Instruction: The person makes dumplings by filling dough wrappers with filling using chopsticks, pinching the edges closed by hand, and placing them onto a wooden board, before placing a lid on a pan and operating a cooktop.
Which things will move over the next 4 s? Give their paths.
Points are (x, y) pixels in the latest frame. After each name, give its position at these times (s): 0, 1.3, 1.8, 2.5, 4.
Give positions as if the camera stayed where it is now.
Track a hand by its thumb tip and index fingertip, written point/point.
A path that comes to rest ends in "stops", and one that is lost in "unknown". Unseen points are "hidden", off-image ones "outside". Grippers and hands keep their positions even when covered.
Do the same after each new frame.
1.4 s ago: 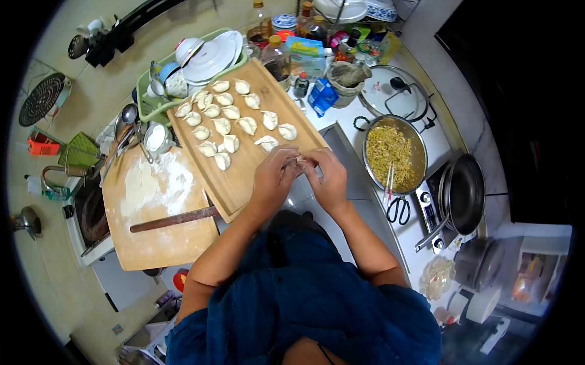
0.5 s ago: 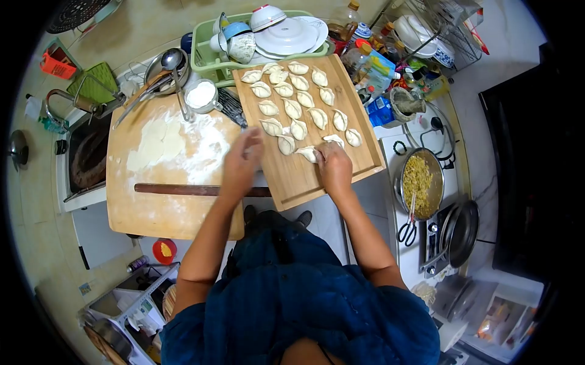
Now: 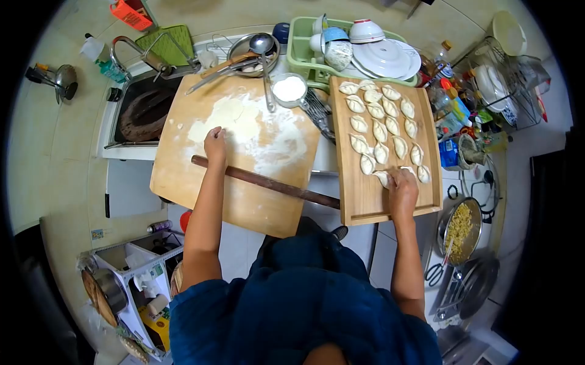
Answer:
round dough wrapper: (220, 135) (251, 123) (405, 183) (448, 226) (449, 223)
left hand: (223, 130)/(221, 128) (238, 118)/(244, 117) (394, 201)/(394, 199) (454, 215)/(453, 215) (455, 213)/(454, 215)
right hand: (391, 177)/(393, 173) (396, 204)/(397, 193) (408, 191)/(399, 182) (457, 263)/(463, 252) (476, 257)/(467, 257)

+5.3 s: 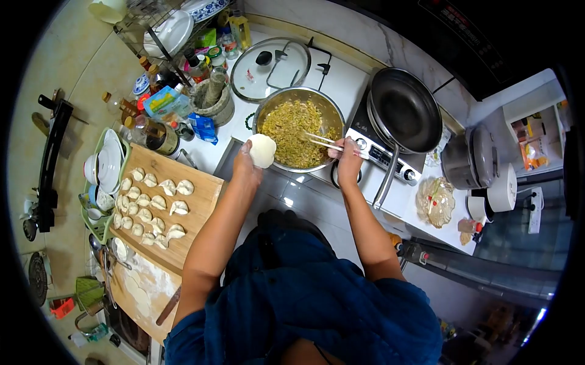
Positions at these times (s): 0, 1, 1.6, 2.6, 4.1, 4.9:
round dough wrapper: (261, 151) (260, 151) (256, 148) (260, 146) (270, 140) (265, 141)
pair of white chopsticks: (335, 146) (324, 145) (322, 142) (329, 141) (323, 155) (331, 154)
left hand: (248, 141)/(256, 138) (246, 141)/(255, 138) (243, 138)/(252, 135) (247, 136)/(255, 134) (255, 133)/(269, 125) (249, 132)/(263, 124)
right hand: (347, 139)/(336, 145) (334, 137)/(324, 142) (337, 138)/(329, 140) (348, 138)/(340, 140) (352, 147)/(332, 155) (345, 146)/(332, 155)

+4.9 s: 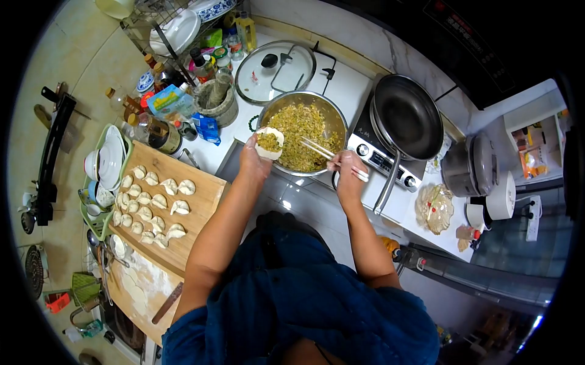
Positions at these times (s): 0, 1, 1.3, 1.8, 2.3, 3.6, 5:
pair of white chopsticks: (335, 159) (330, 166) (322, 157) (316, 157) (319, 164) (333, 157) (323, 167)
right hand: (348, 152)/(335, 160) (347, 161)/(331, 166) (357, 155)/(333, 159) (352, 152)/(330, 159) (352, 159)/(330, 166) (363, 153)/(345, 160) (348, 167)/(327, 172)

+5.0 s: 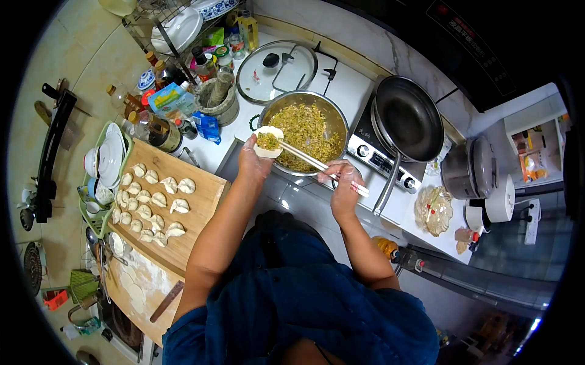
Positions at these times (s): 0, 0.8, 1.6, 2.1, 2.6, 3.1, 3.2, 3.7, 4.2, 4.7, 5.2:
round dough wrapper: (268, 141) hidden (267, 140) (268, 140) (267, 141) (271, 145) (273, 146) (280, 152) (280, 152) (287, 152) (286, 157)
pair of white chopsticks: (324, 168) (319, 167) (319, 168) (315, 169) (320, 160) (304, 170) (303, 169) hidden hidden hidden hidden
right hand: (349, 168)/(328, 172) (346, 165)/(324, 171) (340, 169)/(323, 175) (334, 172)/(318, 175) (342, 165)/(325, 167) (307, 175)/(302, 167) (302, 166)/(302, 157) (289, 154)/(290, 150) (296, 171)/(292, 164) (291, 163)/(292, 157) (293, 153)/(297, 151)

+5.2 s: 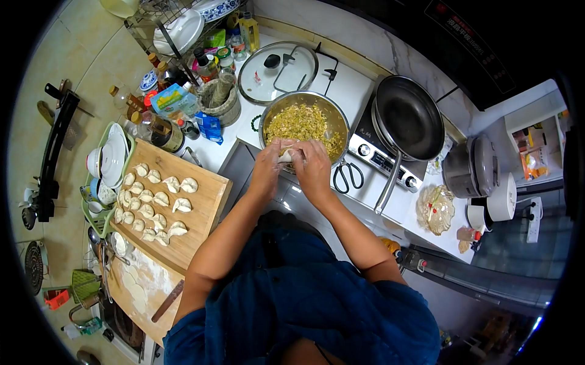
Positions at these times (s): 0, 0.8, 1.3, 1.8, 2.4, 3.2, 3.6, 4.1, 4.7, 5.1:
round dough wrapper: (287, 155) (287, 154) (288, 153) (293, 143) (292, 146) (292, 151) (288, 154) (276, 169) (219, 221) (184, 280)
left hand: (276, 139)/(293, 144) (281, 145)/(288, 139) (286, 149)/(291, 141) (288, 149)/(286, 136) (292, 150)/(291, 138) (297, 157)/(295, 141) (296, 162)/(291, 140) (284, 175)/(283, 161) (226, 225)/(225, 214) (189, 280)/(188, 273)
right hand: (294, 151)/(298, 149) (294, 151)/(295, 141) (298, 148)/(300, 145) (303, 153)/(309, 139) (310, 148)/(311, 144) (310, 151)/(311, 144) (303, 154)/(302, 148) (286, 165)/(286, 160) (217, 219)/(217, 214) (173, 277)/(173, 273)

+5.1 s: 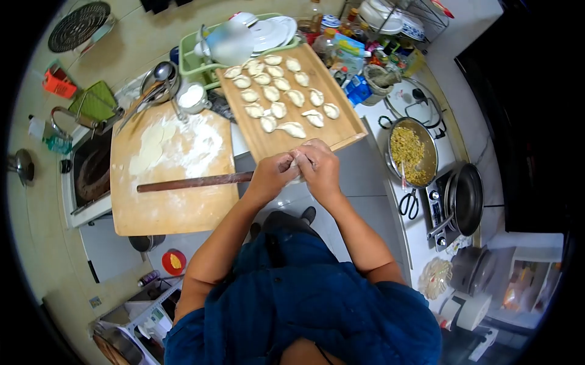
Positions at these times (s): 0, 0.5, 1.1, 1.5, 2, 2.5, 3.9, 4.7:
round dough wrapper: (295, 167) (224, 172) (222, 170) (230, 164) (236, 165) (241, 160) (194, 130) (265, 140)
round dough wrapper: hidden (133, 166) (133, 166) (133, 166) (133, 166) (133, 166) (140, 153) (151, 142)
left hand: (297, 171)/(298, 166) (218, 176)/(220, 165) (221, 170)/(218, 159) (233, 162)/(228, 154) (229, 163)/(230, 155) (235, 160)/(236, 155) (146, 149)/(143, 149) (140, 146)/(143, 145)
right hand: (297, 154)/(297, 152) (239, 172)/(241, 169) (230, 163)/(230, 160) (241, 156)/(241, 155) (239, 160)/(236, 152) (242, 151)/(243, 149) (199, 126)/(200, 124) (267, 137)/(269, 134)

